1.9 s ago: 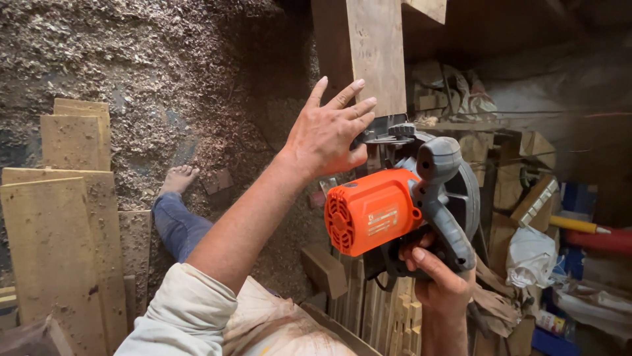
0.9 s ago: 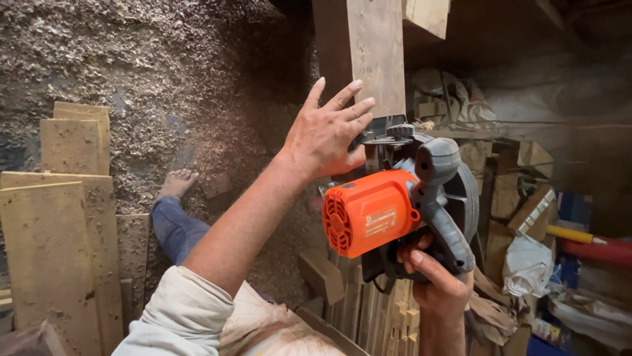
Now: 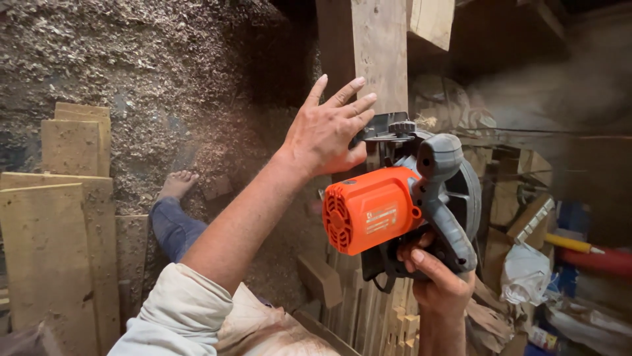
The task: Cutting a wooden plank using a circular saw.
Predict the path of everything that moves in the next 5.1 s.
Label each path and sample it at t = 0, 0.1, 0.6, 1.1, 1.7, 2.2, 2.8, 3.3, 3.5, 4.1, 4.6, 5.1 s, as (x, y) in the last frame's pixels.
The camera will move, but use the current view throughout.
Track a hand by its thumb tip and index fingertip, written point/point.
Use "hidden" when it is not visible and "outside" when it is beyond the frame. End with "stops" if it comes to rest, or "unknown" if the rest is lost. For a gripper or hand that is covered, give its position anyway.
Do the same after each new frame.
orange and grey circular saw: (408, 196) (409, 193) (406, 193) (406, 198) (396, 194) (393, 194) (393, 187) (394, 187) (396, 185) (395, 184) stops
left hand: (360, 145)/(370, 111) (359, 144)/(369, 110) (359, 146)/(368, 108) (359, 148)/(368, 76) (344, 146)/(367, 105) (346, 147)/(367, 107) (346, 142)/(366, 102) (346, 140)/(366, 103) stops
right hand: (421, 253)/(426, 236) (421, 252)/(426, 235) (416, 246)/(422, 228) (419, 249)/(418, 232) (406, 254)/(411, 234) (407, 251)/(410, 229) (409, 247)/(413, 229) (410, 245)/(413, 228) (411, 242)/(415, 227) (411, 243)/(414, 225) (409, 239)/(413, 223) (412, 238)/(415, 222)

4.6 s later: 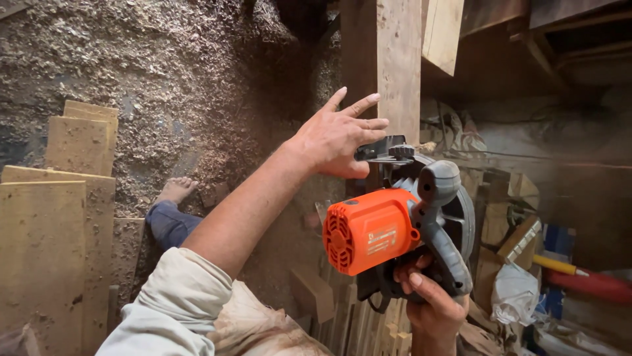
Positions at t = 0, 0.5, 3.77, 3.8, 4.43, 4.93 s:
orange and grey circular saw: (405, 216) (406, 215) hidden hidden (403, 243) (385, 217)
long thick wooden plank: (387, 64) (387, 64) outside outside outside (334, 63)
left hand: (359, 168)/(381, 135) (359, 168)/(380, 136) (340, 70)/(293, 31) (348, 71)/(292, 26) (348, 77)/(291, 39) (338, 160)/(341, 121)

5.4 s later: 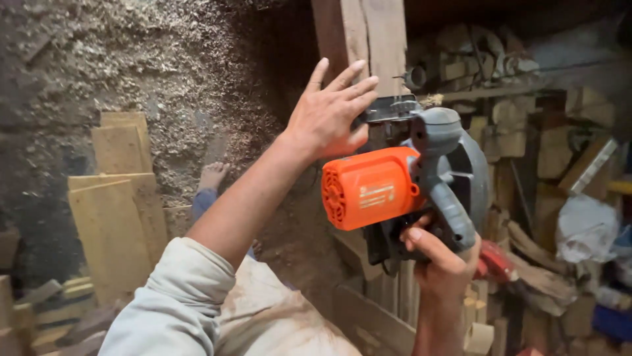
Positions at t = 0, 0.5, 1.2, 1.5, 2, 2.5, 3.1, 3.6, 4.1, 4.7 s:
left hand: (360, 128)/(369, 93) (356, 126)/(368, 91) (360, 120)/(371, 85) (358, 121)/(370, 84) (358, 120)/(369, 84) (358, 120)/(369, 86) (357, 116)/(368, 81) (357, 113)/(369, 79) (356, 116)/(369, 80) (358, 123)/(369, 81)

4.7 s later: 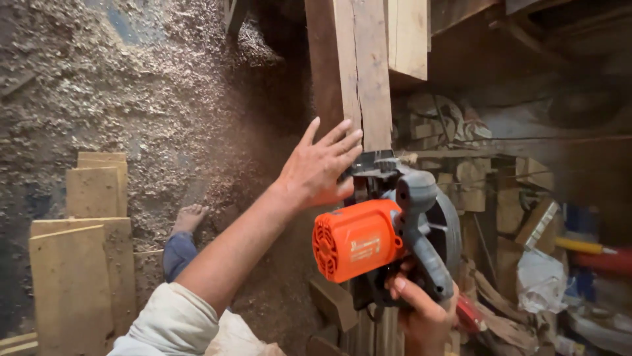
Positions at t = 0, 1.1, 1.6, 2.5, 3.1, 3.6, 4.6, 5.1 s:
orange and grey circular saw: (391, 229) (387, 245) (387, 245) (387, 239) (388, 234) (387, 236) (391, 240) (391, 230)
left hand: (346, 184)/(356, 149) (344, 199)/(359, 166) (353, 195)/(368, 164) (351, 193)/(367, 161) (352, 189)/(367, 159) (351, 188)/(365, 162) (350, 188)/(371, 157) (353, 184)/(372, 149)
right hand: (403, 282)/(406, 260) (396, 304)/(401, 284) (398, 303)/(401, 286) (399, 295)/(402, 278) (399, 293)/(403, 273) (399, 295)/(401, 274) (403, 301)/(405, 277) (405, 289)/(407, 269)

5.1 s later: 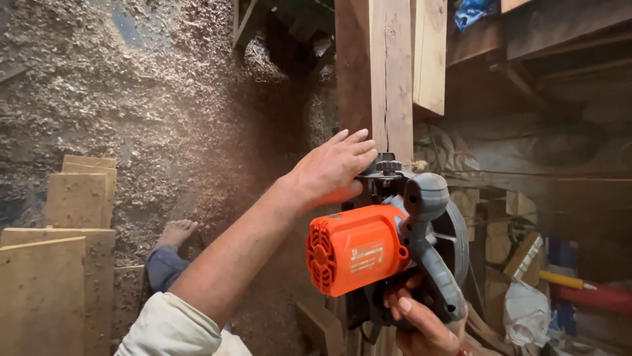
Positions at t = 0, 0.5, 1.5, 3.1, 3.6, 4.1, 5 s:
orange and grey circular saw: (393, 237) (388, 239) (392, 235) hidden hidden hidden (410, 258)
left hand: (354, 188)/(375, 152) (352, 184)/(373, 149) (352, 182)/(375, 148) (336, 199)/(351, 160) (286, 222)/(276, 175) (344, 225)/(344, 178) (363, 201)/(385, 165)

